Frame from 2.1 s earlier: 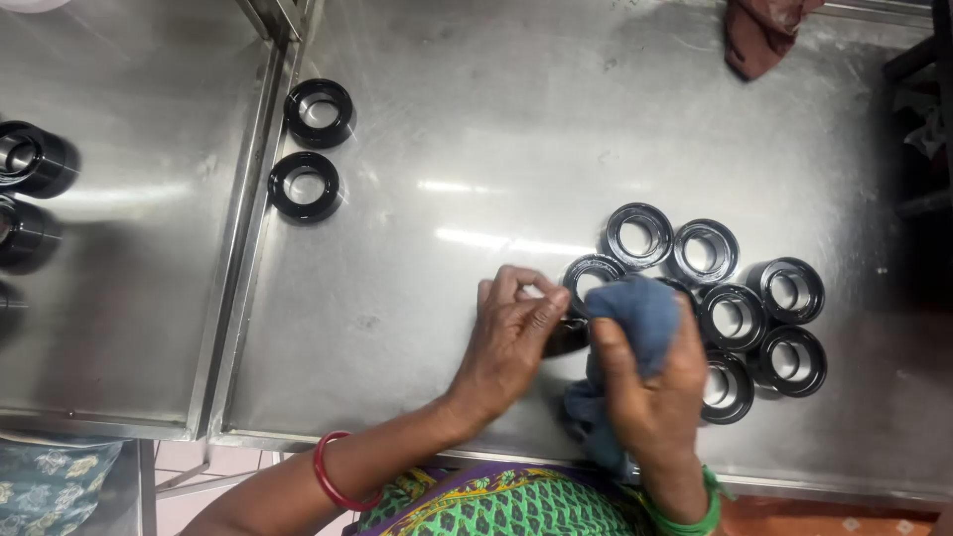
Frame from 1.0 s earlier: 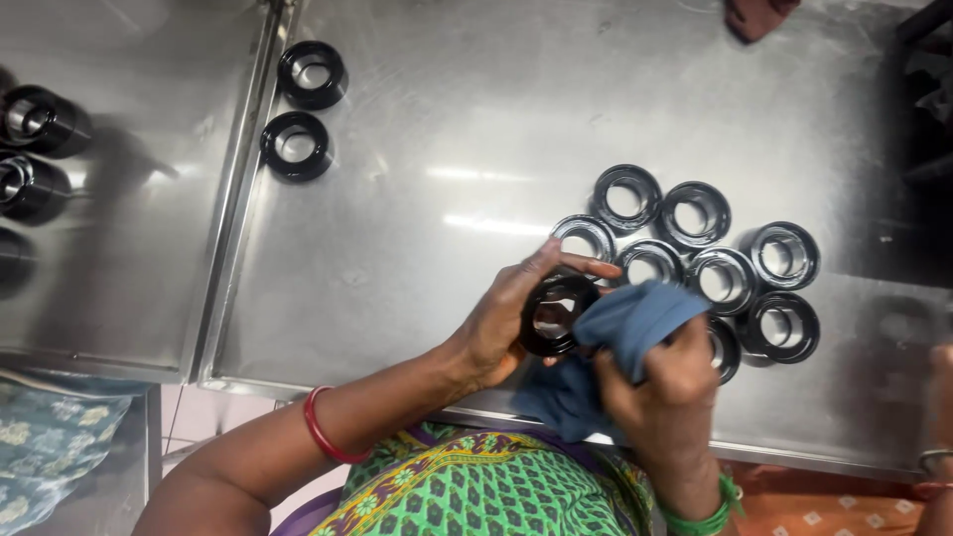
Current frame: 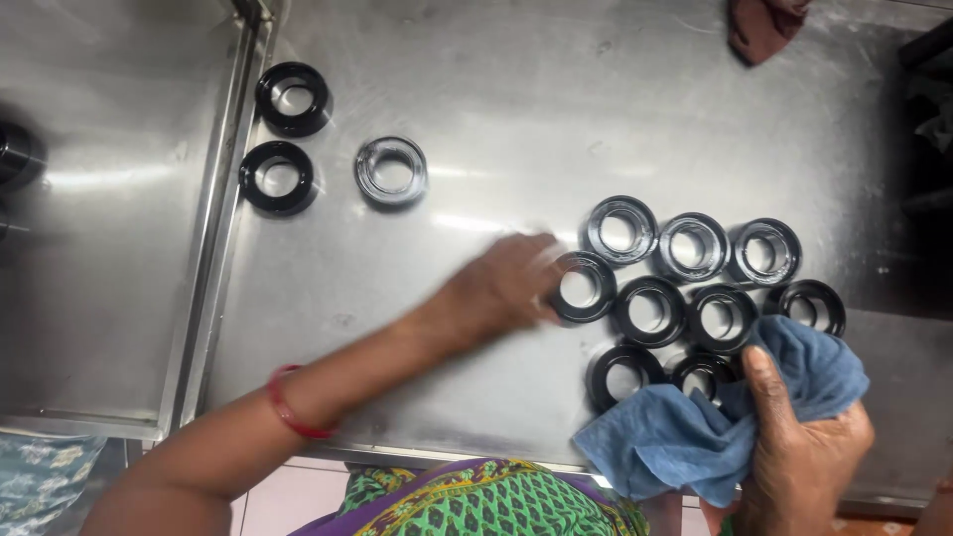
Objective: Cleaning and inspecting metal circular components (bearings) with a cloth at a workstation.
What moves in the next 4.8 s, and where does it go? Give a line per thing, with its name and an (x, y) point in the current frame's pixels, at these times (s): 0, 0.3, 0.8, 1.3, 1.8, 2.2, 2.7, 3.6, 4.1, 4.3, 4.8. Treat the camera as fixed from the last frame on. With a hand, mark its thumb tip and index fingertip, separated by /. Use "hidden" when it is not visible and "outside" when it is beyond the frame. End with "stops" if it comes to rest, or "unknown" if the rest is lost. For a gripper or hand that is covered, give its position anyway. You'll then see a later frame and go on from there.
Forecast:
blue cloth: (715, 409) (698, 390) (616, 348) (605, 350) (594, 369) (681, 390) (681, 390) (630, 341) (648, 336) (586, 380) (579, 400)
black bearing ring: (581, 286) (600, 280) (583, 317) (579, 339) (585, 321) (538, 318) (430, 272) (375, 178) stops
black bearing ring: (621, 229) (621, 229) (621, 229) (621, 229) (621, 229) (621, 229) (621, 229) (590, 283) (582, 297) (595, 338) (593, 311)
left hand: (556, 321)/(567, 262) (590, 295)/(569, 284) (542, 272)/(569, 295) (594, 408)/(575, 361) (537, 277)/(575, 278) (501, 246)/(573, 268) (463, 295)/(453, 250) (557, 232)/(563, 267) (572, 255)/(555, 299) (577, 277)/(579, 323) (547, 257)/(567, 275)
right hand: (750, 357)/(774, 341) (699, 350)/(719, 330) (593, 322)/(593, 290) (585, 338)/(582, 304) (560, 360)/(589, 327) (670, 356)/(697, 343) (678, 335)/(700, 321) (595, 324)/(615, 305) (640, 290)/(639, 269) (655, 286)/(609, 291) (659, 301)/(595, 303)

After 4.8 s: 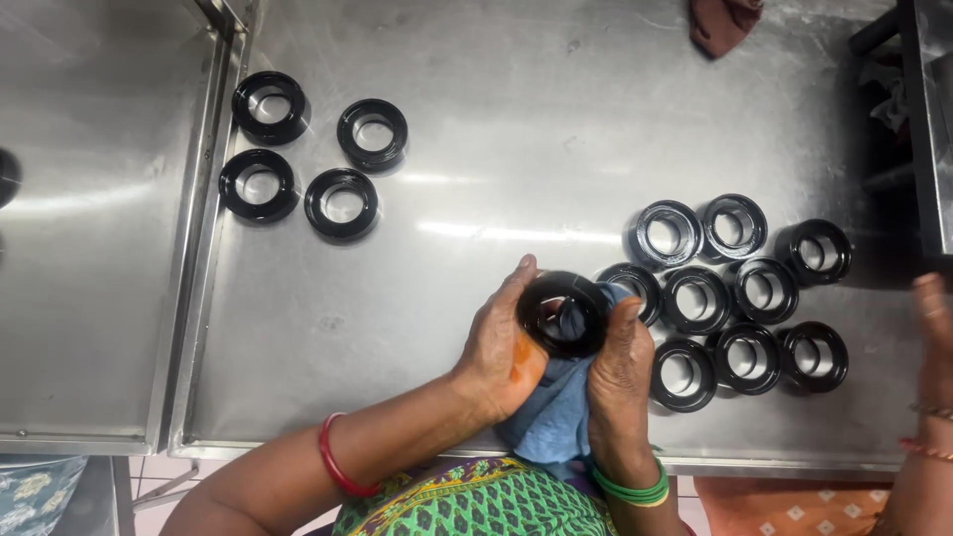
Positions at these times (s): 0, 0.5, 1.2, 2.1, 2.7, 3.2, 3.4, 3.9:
blue cloth: (558, 402) (596, 359) (728, 400) (562, 354) (559, 383) (555, 358) (593, 382) (760, 424)
black bearing ring: (563, 314) (517, 311) (316, 262) (307, 247) stops
black bearing ring: (628, 292) (628, 292) (628, 292) (529, 296) (553, 352) (528, 323) (513, 321) (396, 220)
left hand: (523, 261)/(544, 278) (517, 260)/(570, 260) (398, 275)/(424, 253) (489, 242)/(506, 277) (554, 301)/(571, 284) (498, 268)/(535, 279) (514, 276)/(542, 296) (536, 394)/(561, 355)
right hand: (632, 301)/(571, 304) (581, 333)/(597, 307) (758, 340)/(774, 334) (525, 361)/(528, 327) (613, 296)/(574, 319) (531, 341)/(545, 322) (604, 342)/(629, 324) (833, 383)/(811, 382)

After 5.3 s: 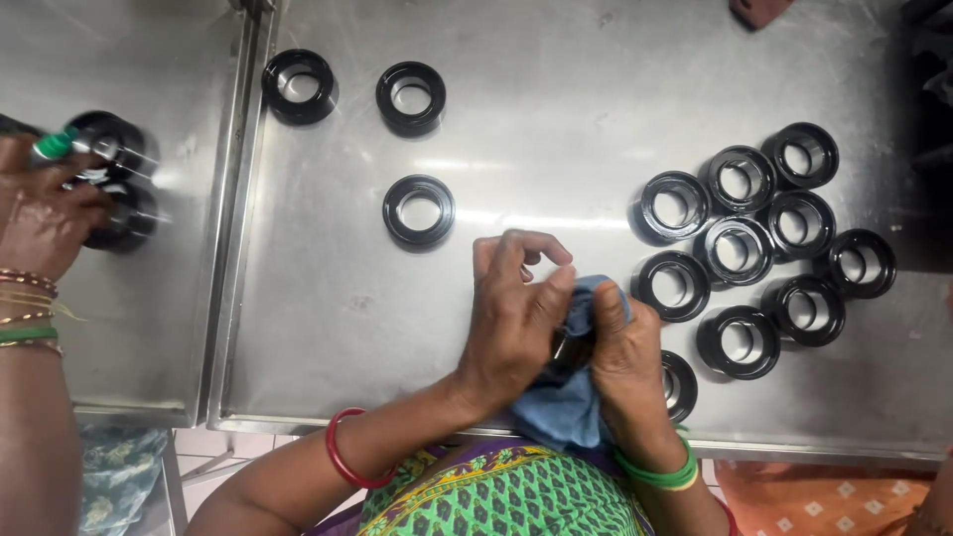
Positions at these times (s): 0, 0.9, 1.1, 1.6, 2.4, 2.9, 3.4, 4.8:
blue cloth: (573, 380) (589, 355) (562, 392) (760, 409) (590, 337) (574, 392) (630, 357) (558, 338)
black bearing ring: (567, 348) (613, 333) (585, 314) (354, 192) stops
black bearing ring: (672, 284) (672, 284) (672, 284) (672, 284) (587, 279) (585, 341) (602, 324) (415, 171)
black bearing ring: (667, 387) (667, 387) (667, 387) (667, 387) (667, 387) (667, 387) hidden (539, 288)
left hand: (573, 290)/(581, 286) (609, 282)/(629, 307) (596, 305)/(600, 273) (549, 254)/(570, 227) (552, 225)/(566, 265) (550, 247)/(600, 276) (546, 250)/(585, 270) (509, 247)/(526, 278)
right hand: (616, 289)/(583, 321) (540, 361)/(579, 322) (555, 357)/(556, 330) (836, 348)/(851, 331) (576, 355)/(583, 319) (647, 289)/(608, 314) (642, 306)/(636, 306) (529, 350)/(533, 324)

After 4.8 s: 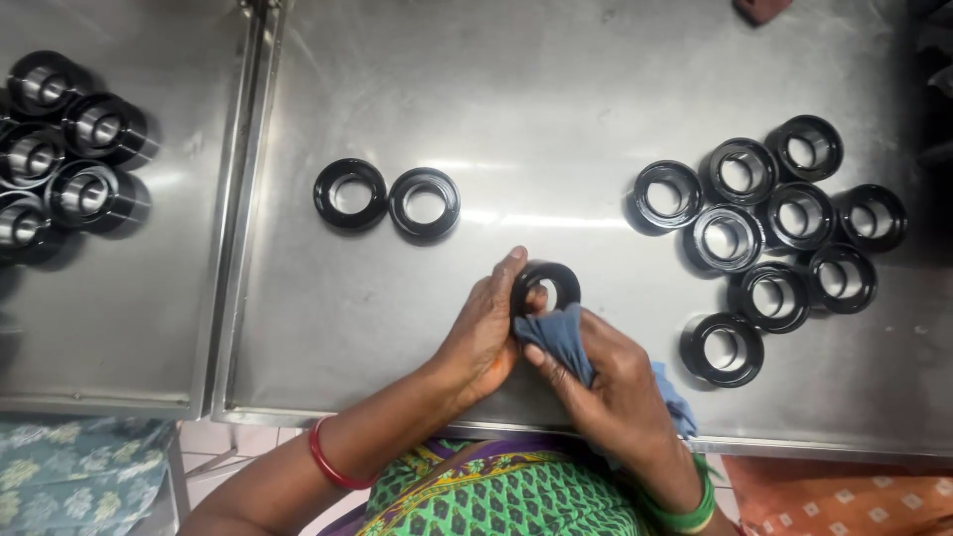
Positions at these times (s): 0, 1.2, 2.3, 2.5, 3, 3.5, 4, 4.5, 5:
blue cloth: (563, 342) (663, 390) (622, 315) (611, 309) (648, 363) (592, 396) (574, 372) (646, 382) (641, 368)
black bearing ring: (545, 293) (572, 290) (452, 203) stops
black bearing ring: (722, 350) (722, 350) (581, 301) (571, 308) (579, 284) (605, 339) (504, 295) (358, 212) (358, 212)
black bearing ring: (666, 194) (666, 194) (666, 194) (666, 194) (666, 194) (666, 194) (666, 194) (666, 194) (600, 235)
left hand: (513, 250)/(530, 281) (589, 314)/(572, 274) (553, 353)/(580, 315) (558, 361)/(571, 329) (587, 318)/(561, 307) (582, 259)/(605, 289) (545, 300)/(540, 266) (465, 234)/(469, 191) (613, 273)/(594, 248)
right hand: (533, 354)/(538, 328) (679, 337)/(684, 330) (623, 341)/(601, 310) (619, 335)/(591, 291) (638, 330)/(650, 298) (664, 297)/(593, 312) (565, 316)/(586, 313) (683, 326)/(687, 322) (669, 315)/(678, 291)

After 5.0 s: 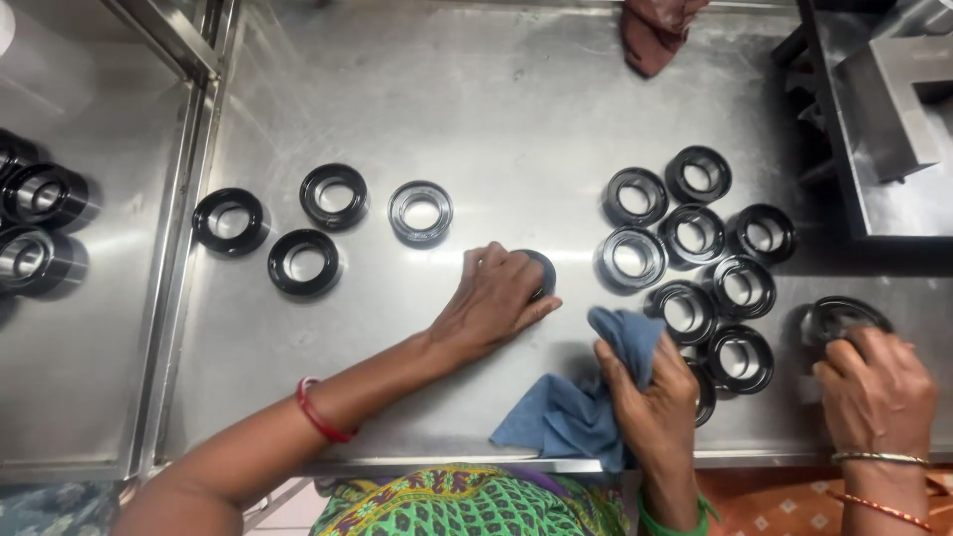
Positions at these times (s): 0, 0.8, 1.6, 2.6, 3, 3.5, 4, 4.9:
blue cloth: (584, 399) (522, 379) (559, 418) (565, 385) (491, 389) (519, 411) (534, 389) (533, 360)
black bearing ring: (527, 277) (465, 369) (496, 344) (365, 271) stops
black bearing ring: (631, 259) (631, 259) (631, 259) (526, 324) (465, 328) (512, 368) (510, 352) (501, 343)
left hand: (553, 309)/(534, 286) (499, 316)/(505, 341) (510, 342)/(492, 315) (539, 298)/(529, 311) (452, 287)/(473, 308) (483, 287)/(518, 332) (499, 310)/(518, 312) (530, 340)/(540, 306)
right hand: (603, 345)/(610, 322) (526, 325)/(520, 321) (569, 371)/(573, 355) (566, 347)/(583, 335) (471, 362)/(471, 349) (565, 323)/(533, 342) (544, 345)/(536, 334) (505, 364)/(519, 341)

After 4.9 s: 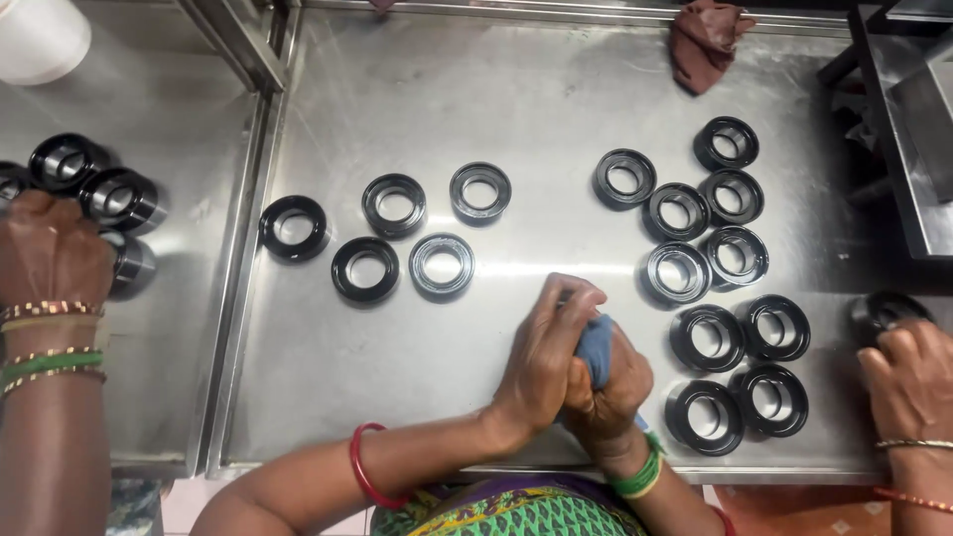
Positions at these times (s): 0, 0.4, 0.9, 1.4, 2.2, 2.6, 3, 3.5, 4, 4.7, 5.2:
blue cloth: (596, 354) (617, 343) (598, 398) (573, 371) (640, 422) (664, 458) (648, 380) (595, 384) (585, 422) (725, 467) (692, 441)
black bearing ring: (604, 322) (613, 309) (631, 301) (564, 267) (505, 237) (447, 202) stops
black bearing ring: (675, 272) (675, 272) (675, 272) (675, 272) (675, 272) (659, 273) (600, 304) (550, 329) (596, 370) (508, 291) (448, 254)
black bearing ring: (706, 338) (706, 338) (706, 338) (706, 338) (706, 338) (706, 338) (706, 338) (706, 338) (706, 338) (706, 338) (607, 329)
left hand: (600, 333)/(604, 302) (582, 317)/(626, 276) (590, 326)/(596, 287) (598, 290)/(598, 301) (519, 267)/(507, 234) (626, 329)/(630, 286) (587, 275)/(571, 306) (540, 290)/(558, 312) (591, 303)/(599, 319) (530, 325)/(524, 283) (618, 377)/(602, 342)
right hand: (571, 356)/(578, 338) (585, 319)/(620, 295) (603, 343)/(613, 316) (573, 378)/(577, 365) (701, 351)/(649, 352) (809, 388)/(805, 374) (622, 357)/(631, 332) (592, 332)/(571, 325) (635, 326)/(608, 360) (802, 431)/(780, 428) (727, 387)/(732, 367)

